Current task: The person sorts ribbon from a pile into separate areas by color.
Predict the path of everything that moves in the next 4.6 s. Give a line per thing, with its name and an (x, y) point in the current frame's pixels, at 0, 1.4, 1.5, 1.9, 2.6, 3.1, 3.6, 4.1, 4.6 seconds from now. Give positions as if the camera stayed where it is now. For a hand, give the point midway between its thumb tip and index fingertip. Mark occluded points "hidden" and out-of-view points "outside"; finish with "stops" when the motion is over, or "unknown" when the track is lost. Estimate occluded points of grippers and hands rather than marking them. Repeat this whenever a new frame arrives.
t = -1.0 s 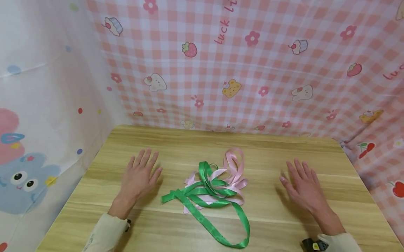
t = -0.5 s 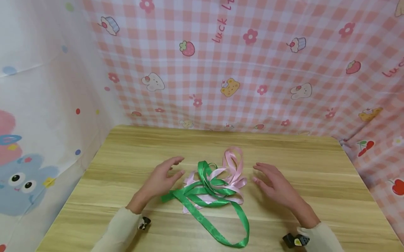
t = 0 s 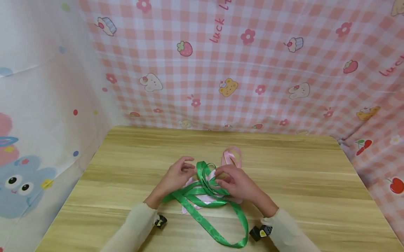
green satin ribbon: (203, 174) (212, 168) (215, 165) (221, 160) (228, 164) (228, 162) (229, 162) (227, 160) (222, 154)
left hand: (195, 163) (199, 158) (197, 157) (183, 151) (170, 153) (159, 154) (149, 153) (145, 151) (145, 147)
right hand: (214, 176) (226, 163) (233, 159) (260, 152) (287, 157) (299, 155) (308, 154) (306, 153) (297, 149)

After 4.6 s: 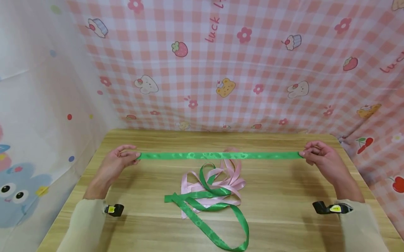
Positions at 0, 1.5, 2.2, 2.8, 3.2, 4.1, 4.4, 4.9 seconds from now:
green satin ribbon: (220, 155) (217, 142) stops
green satin ribbon: (246, 234) (246, 234) (246, 234) (246, 234) (246, 234) (249, 238) (243, 234) (236, 227)
left hand: (142, 150) (151, 137) (150, 136) (155, 144) (187, 169) (210, 204) (210, 204) (204, 191)
right hand: (297, 150) (280, 140) (281, 139) (267, 152) (235, 187) (216, 206) (219, 201) (224, 196)

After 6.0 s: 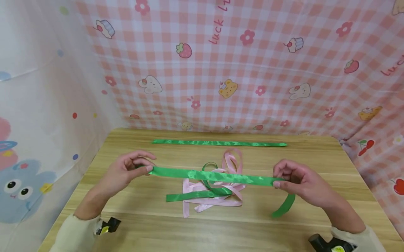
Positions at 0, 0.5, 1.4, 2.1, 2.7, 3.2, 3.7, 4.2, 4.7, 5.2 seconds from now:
green satin ribbon: (230, 178) (226, 172) (220, 163) (220, 154) (219, 145) stops
left hand: (155, 162) (143, 159) (130, 153) (139, 149) (146, 140) (151, 140) stops
right hand: (272, 179) (291, 172) (309, 162) (300, 150) (289, 142) (285, 143) stops

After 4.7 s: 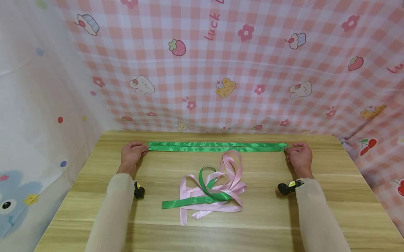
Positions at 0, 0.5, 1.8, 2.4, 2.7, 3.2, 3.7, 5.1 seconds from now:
green satin ribbon: (210, 195) (210, 195) (208, 193) (210, 195) (199, 195) (184, 190) (196, 178) (219, 180)
left hand: (148, 145) (147, 143) (203, 165) (209, 171) (209, 168) (200, 167) (192, 168) (141, 173)
right hand: (284, 146) (286, 146) (210, 166) (220, 175) (221, 172) (227, 169) (233, 166) (297, 169)

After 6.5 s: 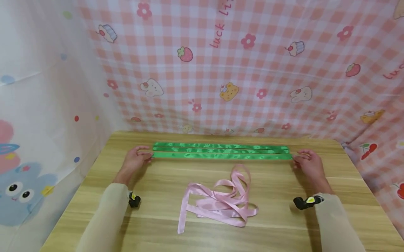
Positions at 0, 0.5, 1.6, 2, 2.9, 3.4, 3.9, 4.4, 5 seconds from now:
pink satin ribbon: (240, 181) (240, 181) (240, 181) (240, 181) (228, 179) (228, 178) (225, 173) (222, 167) (220, 172)
left hand: (153, 150) (155, 148) (154, 147) (149, 148) (225, 170) (225, 170) (218, 159) (188, 159) (164, 161)
right hand: (290, 153) (287, 152) (286, 152) (281, 152) (232, 171) (232, 171) (244, 169) (266, 160) (280, 168)

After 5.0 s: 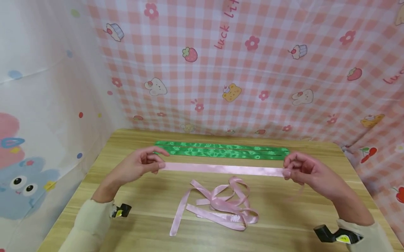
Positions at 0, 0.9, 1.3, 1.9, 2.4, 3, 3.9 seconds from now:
left hand: (167, 160) (149, 154) (147, 154) (147, 157) (147, 157) (147, 158) (150, 156)
right hand: (281, 169) (302, 167) (304, 169) (297, 168) (298, 169) (298, 170) (294, 163)

